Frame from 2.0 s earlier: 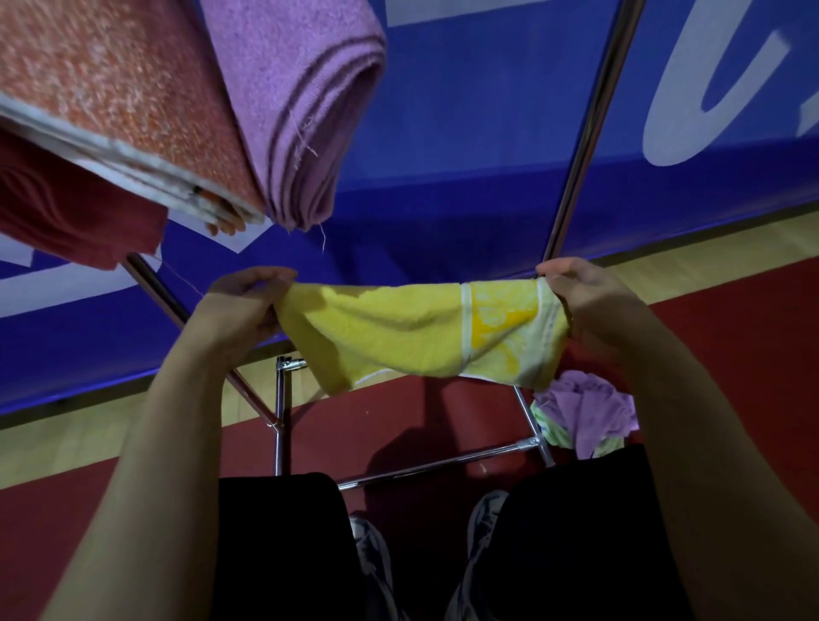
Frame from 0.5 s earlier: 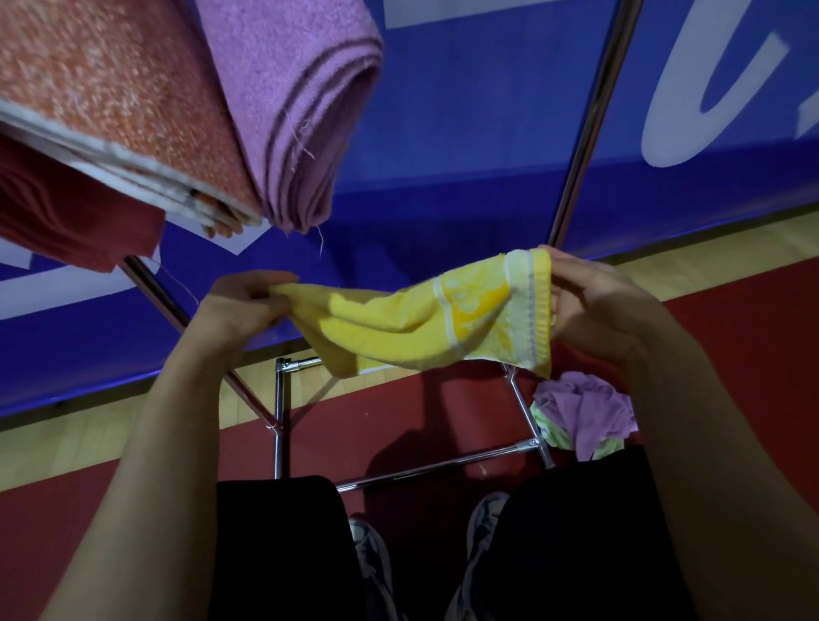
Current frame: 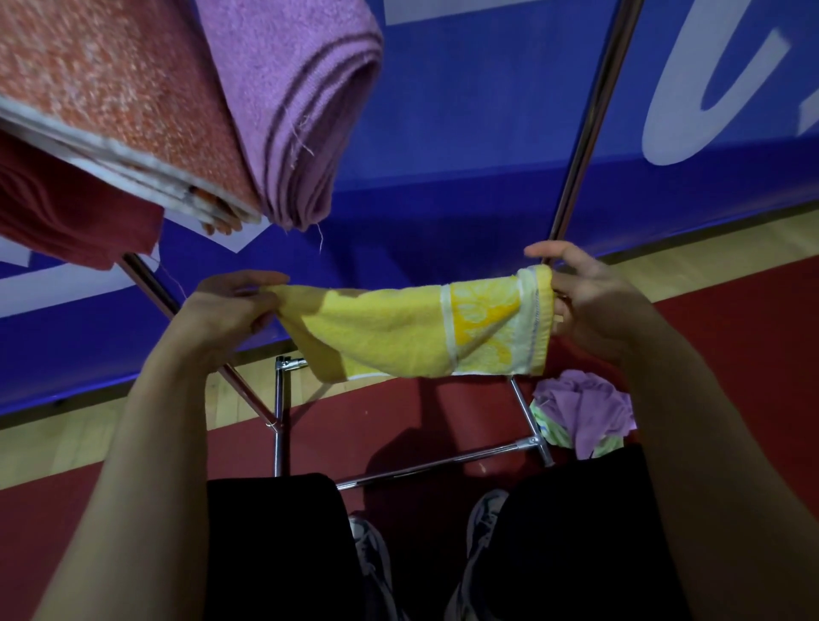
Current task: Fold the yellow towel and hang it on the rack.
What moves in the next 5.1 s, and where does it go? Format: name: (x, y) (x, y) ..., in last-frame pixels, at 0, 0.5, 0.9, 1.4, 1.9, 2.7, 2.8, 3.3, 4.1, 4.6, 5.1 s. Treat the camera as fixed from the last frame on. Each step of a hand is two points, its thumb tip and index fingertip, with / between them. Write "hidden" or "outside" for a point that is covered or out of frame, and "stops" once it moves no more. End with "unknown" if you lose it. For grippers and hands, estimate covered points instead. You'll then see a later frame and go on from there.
yellow towel with white trim: (416, 330) (414, 330) (417, 339) (417, 337) (412, 339) (419, 338) (428, 339) (414, 332) (386, 349) (364, 360) (417, 348)
left hand: (276, 302)/(287, 286) (289, 311)/(293, 296) (280, 315)/(293, 296) (273, 321)/(289, 301) (273, 316)/(283, 301) (314, 338)/(320, 329) (327, 363)/(322, 364) (296, 316)/(295, 323) (333, 244)/(347, 237) (288, 249)/(302, 265) (362, 263)/(362, 283)
right hand: (540, 281)/(522, 260) (538, 283)/(513, 275) (538, 280)/(516, 262) (552, 286)/(521, 277) (543, 271)/(511, 283) (534, 258)/(517, 244) (535, 254)/(518, 240) (549, 271)/(513, 270) (474, 396)/(465, 369) (438, 411)/(433, 388) (464, 311)/(463, 262)

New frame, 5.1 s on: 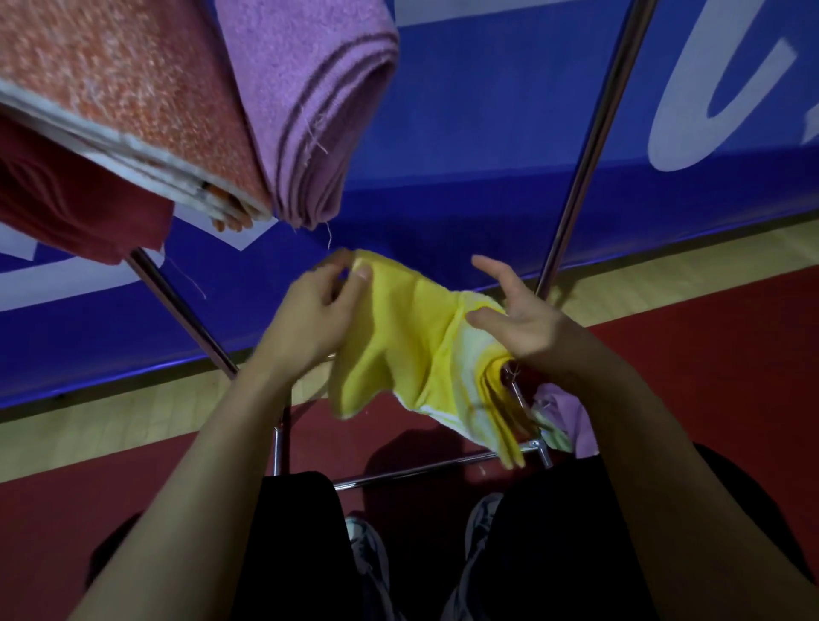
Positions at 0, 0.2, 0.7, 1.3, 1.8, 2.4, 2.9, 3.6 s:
yellow towel with white trim: (422, 348) (432, 357) (445, 393) (446, 372) (458, 386) (452, 329) (443, 373) (438, 341)
left hand: (369, 263)/(369, 282) (424, 294)/(417, 301) (447, 318)/(449, 334) (431, 298)/(447, 314) (453, 341)/(453, 321) (386, 334)/(388, 311) (437, 317)/(422, 323) (410, 293)/(413, 300)
right hand: (470, 313)/(469, 264) (459, 300)/(467, 275) (454, 306)/(457, 303) (443, 307)/(451, 302) (434, 316)/(455, 297) (477, 277)/(488, 279) (436, 318)/(452, 287) (497, 283)/(486, 309)

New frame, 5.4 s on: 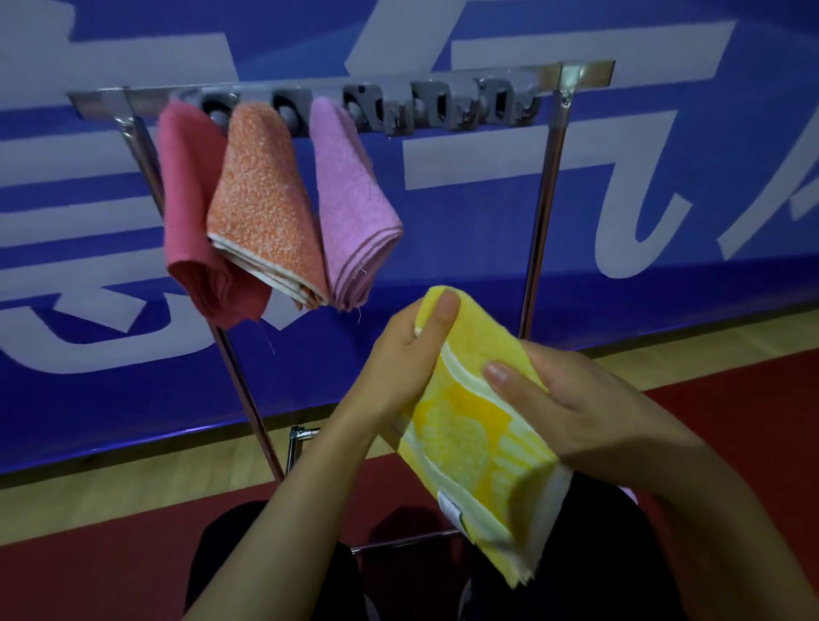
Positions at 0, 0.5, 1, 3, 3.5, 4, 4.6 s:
yellow towel with white trim: (476, 429) (488, 329) (446, 248) (424, 235) (416, 231) (406, 225) (399, 211)
left hand: (455, 293)/(458, 337) (451, 172)/(491, 201) (431, 94)/(452, 89) (413, 167)/(420, 186) (401, 223)/(426, 241) (400, 233)/(427, 243) (426, 257)/(449, 266)

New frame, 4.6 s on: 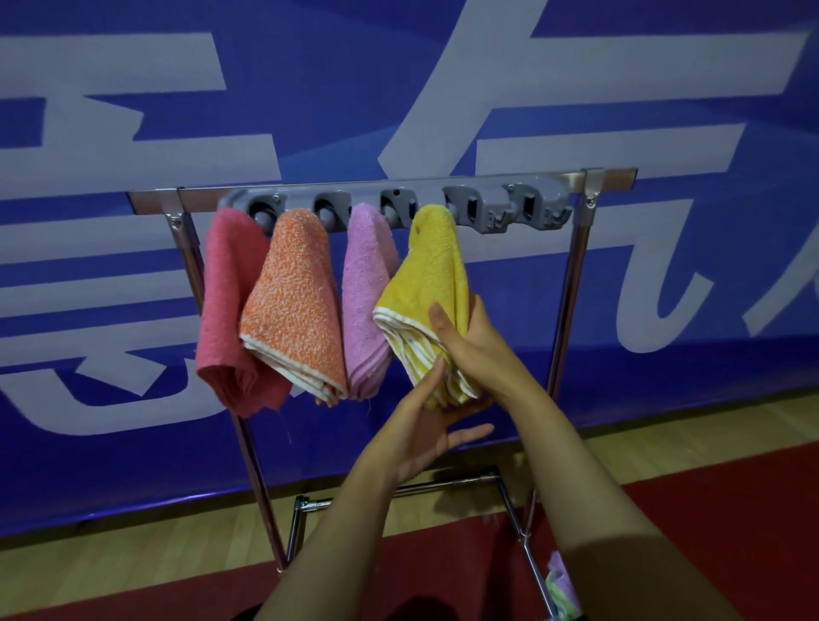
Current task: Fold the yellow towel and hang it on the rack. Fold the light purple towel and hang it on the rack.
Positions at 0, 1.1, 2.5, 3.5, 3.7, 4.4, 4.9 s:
yellow towel with white trim: (426, 301) hidden (431, 336) stops
light purple smooth towel: (562, 579) (562, 579) (553, 482) (411, 562) (422, 536) (415, 549) (430, 562)
left hand: (456, 359)/(476, 361) (542, 548)/(553, 554) (524, 532)/(515, 493) (403, 460)/(410, 476) (412, 513)/(415, 508) (394, 506)/(399, 468) (378, 474)/(379, 464)
right hand: (433, 301)/(446, 292) (573, 572)/(563, 574) (535, 451)/(539, 456) (412, 501)/(433, 528) (443, 451)/(430, 462) (471, 432)/(467, 431) (472, 455)/(457, 479)

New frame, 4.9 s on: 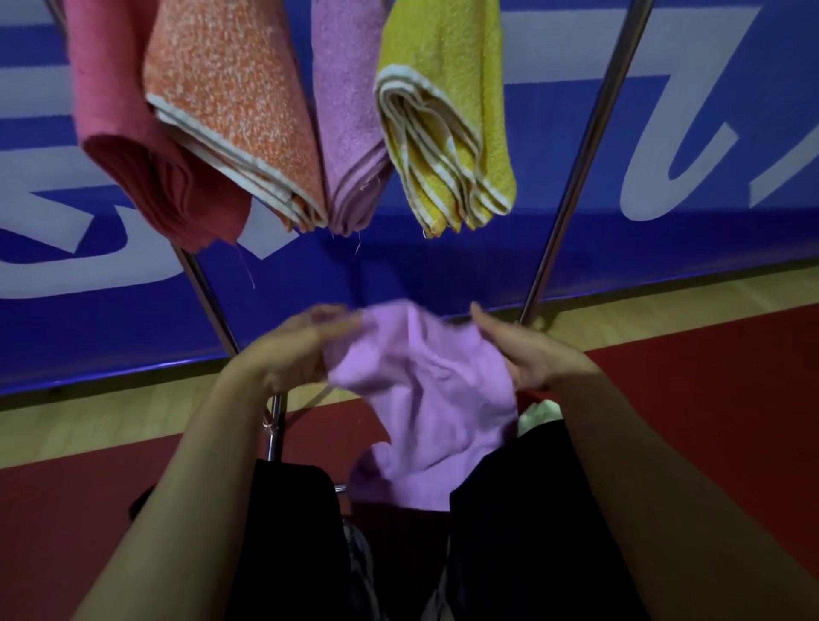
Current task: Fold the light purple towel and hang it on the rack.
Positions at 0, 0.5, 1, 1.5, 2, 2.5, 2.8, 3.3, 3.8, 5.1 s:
light purple smooth towel: (429, 399) (402, 366) (416, 372) (405, 431) (400, 410) (361, 370) (367, 387) (371, 390) (370, 417) (344, 412)
left hand: (364, 322)/(364, 314) (272, 290)/(281, 278) (305, 357)/(297, 347) (404, 295)/(424, 353) (394, 335)/(409, 320) (359, 295)/(378, 294) (374, 304)/(392, 305) (334, 309)/(365, 308) (327, 318)/(341, 311) (348, 332)/(343, 356)
right hand: (469, 306)/(449, 332) (507, 300)/(510, 294) (498, 275)/(496, 259) (391, 345)/(382, 308) (382, 356)/(401, 268) (382, 403)/(400, 387) (346, 430)/(367, 423) (412, 415)/(414, 408) (427, 418)/(398, 357) (402, 368)/(388, 369)

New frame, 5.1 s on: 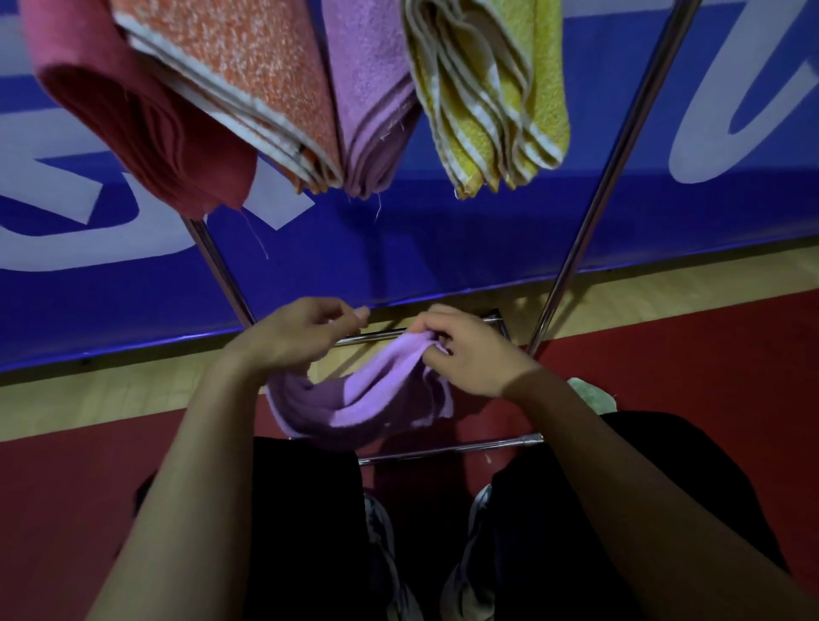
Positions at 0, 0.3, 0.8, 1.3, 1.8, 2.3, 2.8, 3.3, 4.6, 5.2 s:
light purple smooth towel: (365, 397) (390, 393) (395, 378) (418, 371) (426, 377) (426, 374) (450, 361) (477, 383) (466, 357) (474, 367)
left hand: (367, 308)/(362, 334) (426, 308)/(389, 349) (409, 298)/(425, 309) (420, 293)/(442, 292) (432, 305)/(447, 313) (435, 330)/(426, 333) (422, 343)/(386, 373) (380, 396)/(379, 397) (299, 312)/(331, 322) (363, 334)/(344, 342)
right hand: (427, 347)/(412, 348) (416, 328)/(400, 304) (428, 312)/(446, 327) (439, 297)/(447, 319) (443, 291)/(453, 293) (479, 269)/(476, 277) (554, 259)/(546, 269) (599, 249)/(587, 258) (619, 254)/(606, 269) (623, 258)/(614, 272)

